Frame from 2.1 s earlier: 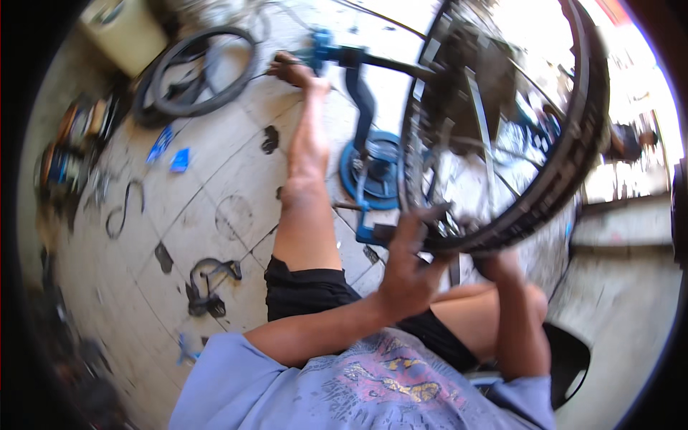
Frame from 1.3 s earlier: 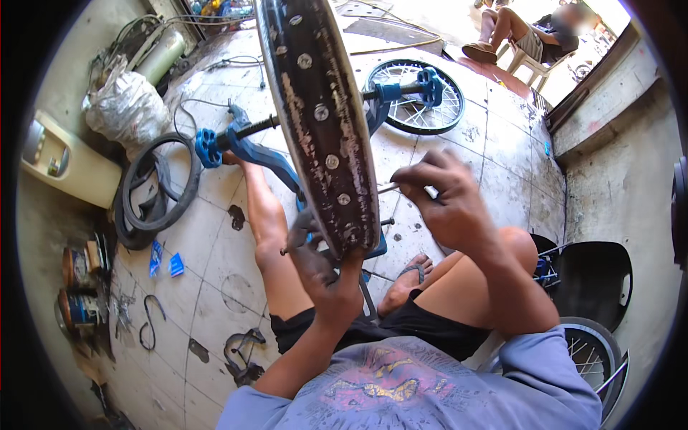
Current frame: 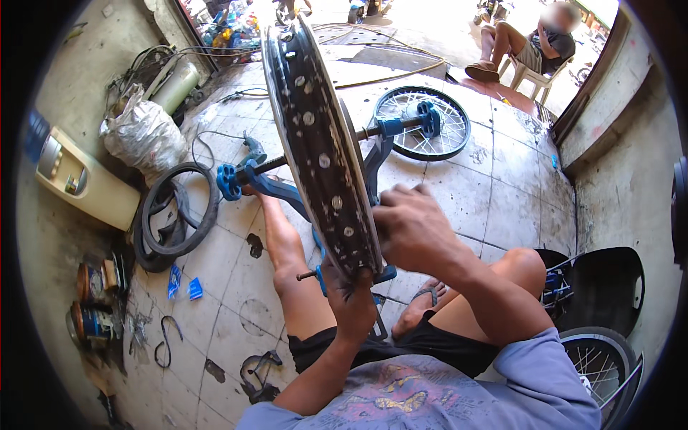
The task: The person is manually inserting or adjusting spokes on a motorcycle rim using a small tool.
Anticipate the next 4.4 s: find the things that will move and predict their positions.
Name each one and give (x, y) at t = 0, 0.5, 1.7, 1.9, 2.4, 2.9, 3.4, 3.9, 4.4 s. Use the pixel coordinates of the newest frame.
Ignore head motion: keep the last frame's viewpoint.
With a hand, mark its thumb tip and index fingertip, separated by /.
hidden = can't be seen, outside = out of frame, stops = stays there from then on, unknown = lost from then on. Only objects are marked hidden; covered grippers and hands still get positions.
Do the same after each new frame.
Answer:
worn black spoked motorcycle rim with large hub: (320, 145) (329, 144) (334, 149) (330, 155) (332, 172) (339, 181) (364, 179) (370, 176) (353, 177)
left hand: (367, 268)/(349, 253) (370, 274)/(358, 254) (366, 272)/(353, 265) (371, 270)/(334, 241) (362, 257)/(345, 241) (358, 265)/(326, 240) (371, 275)/(357, 268) (367, 283)/(357, 263) (366, 290)/(351, 271)
right hand: (378, 230)/(376, 226) (388, 257)/(378, 250) (390, 251)/(387, 242) (406, 223)/(400, 214) (385, 241)/(374, 233) (391, 236)/(385, 214) (405, 221)/(410, 209) (399, 232)/(404, 224) (400, 234)/(402, 228)

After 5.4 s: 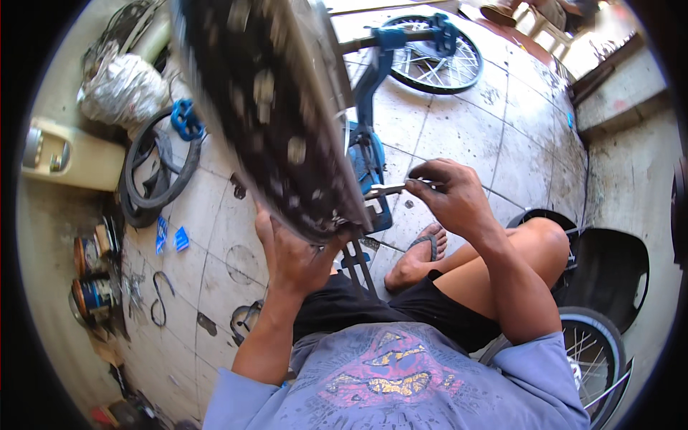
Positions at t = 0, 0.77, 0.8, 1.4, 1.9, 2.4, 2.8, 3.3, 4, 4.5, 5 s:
worn black spoked motorcycle rim with large hub: (274, 107) (346, 107) (347, 107) (361, 106) (370, 107) (369, 108) (385, 58) (329, 55) (341, 62) (301, 61) (298, 60)
small metal spoke wrench: (398, 189) hidden hidden hidden hidden hidden hidden (393, 166) hidden hidden hidden
left hand: (346, 232)/(332, 212) (351, 243)/(329, 232) (351, 244)/(329, 232) (348, 232)/(335, 211) (352, 230)/(341, 212) (351, 230)/(342, 212) (359, 221)/(344, 200) (380, 222)/(345, 183) (366, 223)/(338, 195) (350, 206)/(339, 195) (349, 209)/(323, 191)
right hand: (411, 186)/(413, 177) (425, 170)/(414, 153) (425, 169)/(415, 150) (422, 171)/(413, 145) (422, 177)/(410, 150) (422, 179)/(409, 153) (430, 181)/(422, 164) (414, 176)/(404, 160) (386, 197)/(382, 188) (369, 189)/(355, 182) (371, 194)/(370, 182)

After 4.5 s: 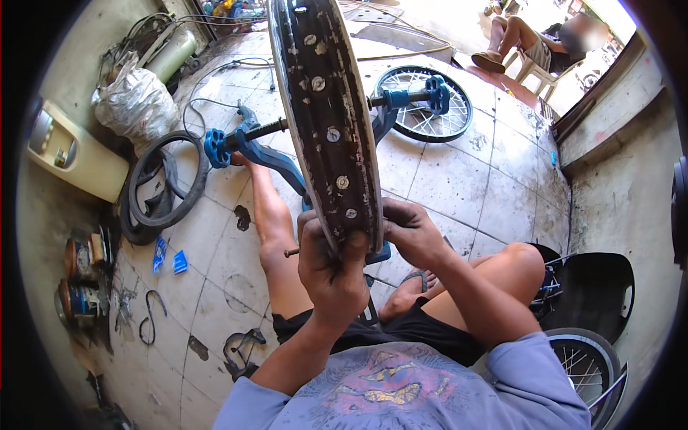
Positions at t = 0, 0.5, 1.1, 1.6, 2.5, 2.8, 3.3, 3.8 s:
worn black spoked motorcycle rim with large hub: (331, 118) (330, 118) (332, 118) (325, 124) (329, 127) (326, 131) (340, 139) (352, 157)
left hand: (362, 233)/(353, 224) (362, 234)/(342, 219) (357, 247)/(344, 229) (355, 252)/(343, 238) (362, 250)/(339, 228) (357, 237)/(327, 201) (355, 242)/(329, 213) (357, 253)/(335, 226)
right hand: (373, 223)/(361, 217) (375, 226)/(373, 217) (377, 213)/(378, 205) (383, 223)/(382, 207) (396, 218)/(389, 210) (400, 210)/(391, 201) (376, 227)/(366, 217) (400, 224)/(401, 200)

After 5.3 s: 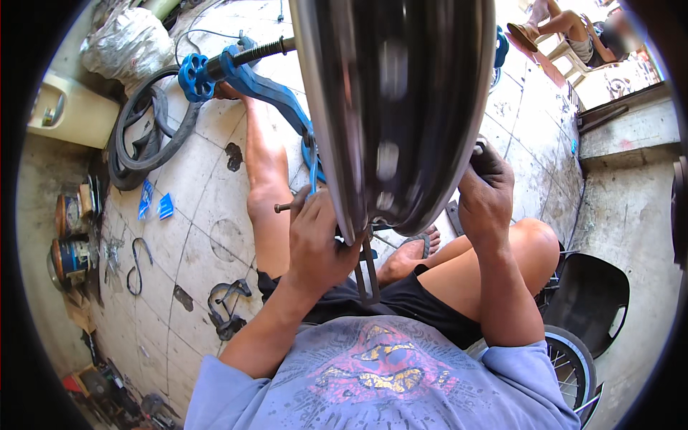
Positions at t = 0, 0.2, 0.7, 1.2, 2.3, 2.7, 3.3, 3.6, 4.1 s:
worn black spoked motorcycle rim with large hub: (392, 97) (375, 92) (290, 50) (306, 46) (417, 98) (417, 101) (415, 104) (388, 96) (373, 92)
small metal spoke wrench: (476, 149) (468, 159) (405, 169) (386, 171) hidden hidden hidden hidden (462, 172)
left hand: (364, 227)/(357, 206) (360, 215)/(364, 188) (352, 224)/(343, 207) (343, 221)/(324, 184) (365, 239)/(357, 217) (361, 221)/(348, 192) (380, 256)/(343, 221) (361, 226)/(349, 203) (370, 236)/(357, 212)
right hand: (445, 154)/(442, 134) (437, 158)/(432, 143) (412, 159)/(412, 150) (393, 156)/(382, 165) (466, 160)/(474, 141) (448, 169)/(454, 143) (452, 166)/(444, 157) (442, 170)/(434, 161) (442, 174)/(437, 156)

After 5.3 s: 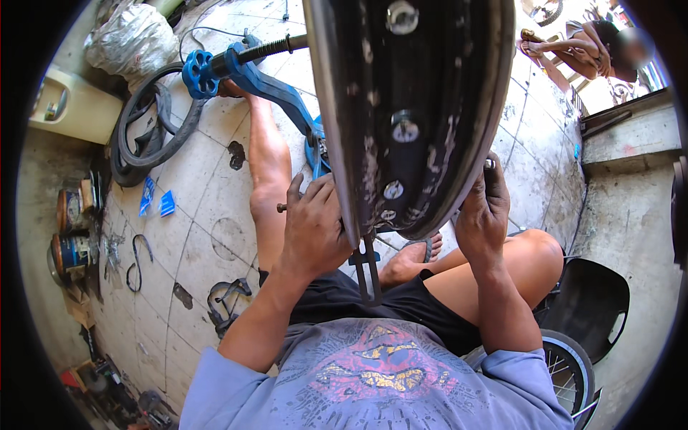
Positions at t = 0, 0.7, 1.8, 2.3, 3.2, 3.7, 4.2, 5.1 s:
worn black spoked motorcycle rim with large hub: (406, 97) (290, 48) (320, 44) (315, 56) (329, 73) (348, 61) (343, 73) (353, 84)
small metal spoke wrench: (488, 163) (408, 168) (416, 167) (420, 171) (442, 169) (454, 153) (489, 177) (451, 169)
left hand: (362, 218)/(355, 191) (347, 219)/(338, 200) (353, 222)/(321, 163) (364, 219)/(337, 174) (374, 224)/(368, 197) (382, 212)/(355, 148) (379, 225)/(346, 177) (371, 220)/(368, 193)
right hand: (474, 168)/(462, 139) (425, 152)/(415, 146) (447, 138)/(425, 139) (433, 152)/(419, 157) (432, 162)/(430, 160) (473, 133)/(467, 132) (467, 176)/(489, 154) (437, 165)/(437, 164)

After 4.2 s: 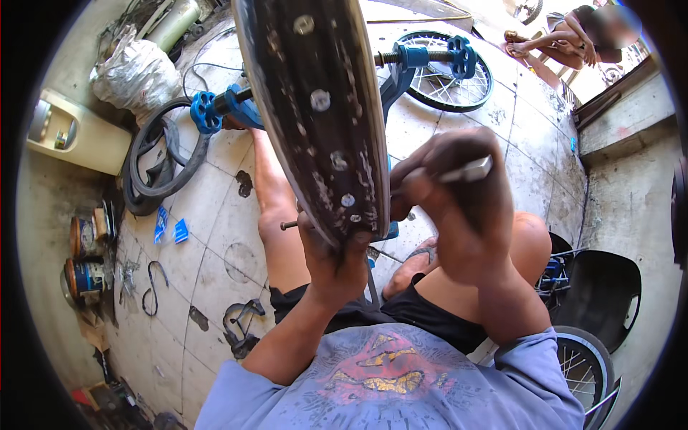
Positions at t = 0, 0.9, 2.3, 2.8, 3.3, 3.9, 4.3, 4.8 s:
worn black spoked motorcycle rim with large hub: (320, 107) (334, 114) (360, 125) (390, 122) (288, 118) (271, 90) (287, 91) (315, 103)
small metal spoke wrench: (441, 178) (427, 179) (454, 156) (461, 165) (423, 166) (386, 178) (388, 188) (428, 169)
left hand: (363, 233)/(332, 195) (361, 232)/(356, 208) (374, 226)/(340, 211) (362, 230)/(350, 204) (356, 227)/(353, 199) (342, 232)/(319, 203) (342, 234)/(315, 198) (360, 235)/(361, 220)
right hand: (421, 180)/(438, 159) (414, 177)/(415, 176) (445, 150)/(453, 125) (439, 164)/(445, 138) (424, 155)/(428, 139) (395, 161)/(393, 157) (402, 169)/(396, 173) (430, 162)/(433, 159)

